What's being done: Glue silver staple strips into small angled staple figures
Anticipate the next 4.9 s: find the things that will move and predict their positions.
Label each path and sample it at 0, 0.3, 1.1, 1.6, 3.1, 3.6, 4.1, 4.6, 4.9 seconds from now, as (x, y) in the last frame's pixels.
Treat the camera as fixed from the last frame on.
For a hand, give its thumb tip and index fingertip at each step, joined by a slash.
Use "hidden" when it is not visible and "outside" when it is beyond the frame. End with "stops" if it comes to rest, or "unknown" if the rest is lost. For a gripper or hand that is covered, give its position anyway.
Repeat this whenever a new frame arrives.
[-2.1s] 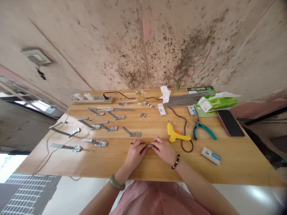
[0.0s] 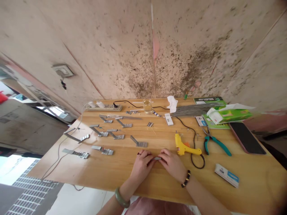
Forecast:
yellow hot glue gun: (182, 147) (182, 147) (182, 147) (182, 147) (182, 147) (181, 145) (183, 145) (169, 143) (167, 144)
short silver staple strip: (155, 159) (155, 159) (154, 159) (154, 158) (155, 158) (153, 156) (152, 156) (151, 153) (148, 150)
left hand: (154, 159)/(156, 158) (154, 159)/(156, 158) (153, 160)/(155, 159) (154, 159)/(155, 159) (154, 158)/(156, 157) (154, 157)/(155, 155) (152, 157)/(154, 154) (149, 155)/(151, 153) (147, 153)/(148, 150)
right hand: (160, 159)/(157, 159) (160, 159)/(157, 159) (160, 159)/(157, 159) (160, 159)/(156, 157) (159, 160)/(157, 156) (191, 151)/(183, 140) (190, 150)/(185, 142) (167, 147)/(167, 144) (164, 149)/(166, 149)

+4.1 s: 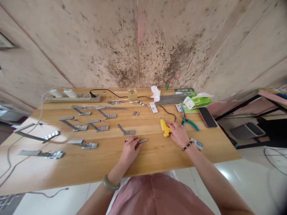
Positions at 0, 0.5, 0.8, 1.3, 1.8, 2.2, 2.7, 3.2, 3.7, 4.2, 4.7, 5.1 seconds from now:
yellow hot glue gun: (166, 129) (156, 128) (154, 128) (153, 133) stops
short silver staple strip: (140, 142) (139, 139) (136, 137) stops
left hand: (141, 142)/(142, 139) (137, 141)/(139, 139) (135, 139)/(136, 137) stops
right hand: (172, 132)/(168, 125) (154, 131)/(154, 128) (152, 133)/(153, 134) (152, 137)/(151, 139) stops

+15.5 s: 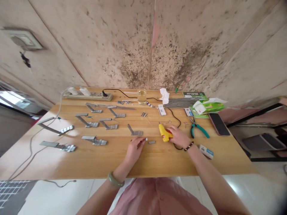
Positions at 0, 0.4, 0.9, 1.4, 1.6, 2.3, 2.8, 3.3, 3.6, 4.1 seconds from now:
silver staple strip: (152, 142) (152, 142) (151, 142) (152, 144) (152, 144) (153, 144) (148, 147) (147, 147) stops
short silver staple strip: (146, 139) (144, 147) hidden hidden hidden hidden (143, 148) stops
left hand: (144, 141)/(146, 139) (141, 141)/(145, 139) (147, 146)/(148, 145) (144, 143)/(146, 143) (140, 143)/(142, 142) (134, 143)/(140, 143) (140, 148)/(142, 148) stops
right hand: (167, 138)/(165, 131) (174, 139)/(171, 131) (155, 147)/(151, 140) (154, 145)/(151, 142) (154, 145)/(151, 142) (154, 146)/(151, 141) (149, 150)/(146, 145) (147, 149)/(145, 145) (147, 149)/(144, 146) (147, 149)/(145, 150)

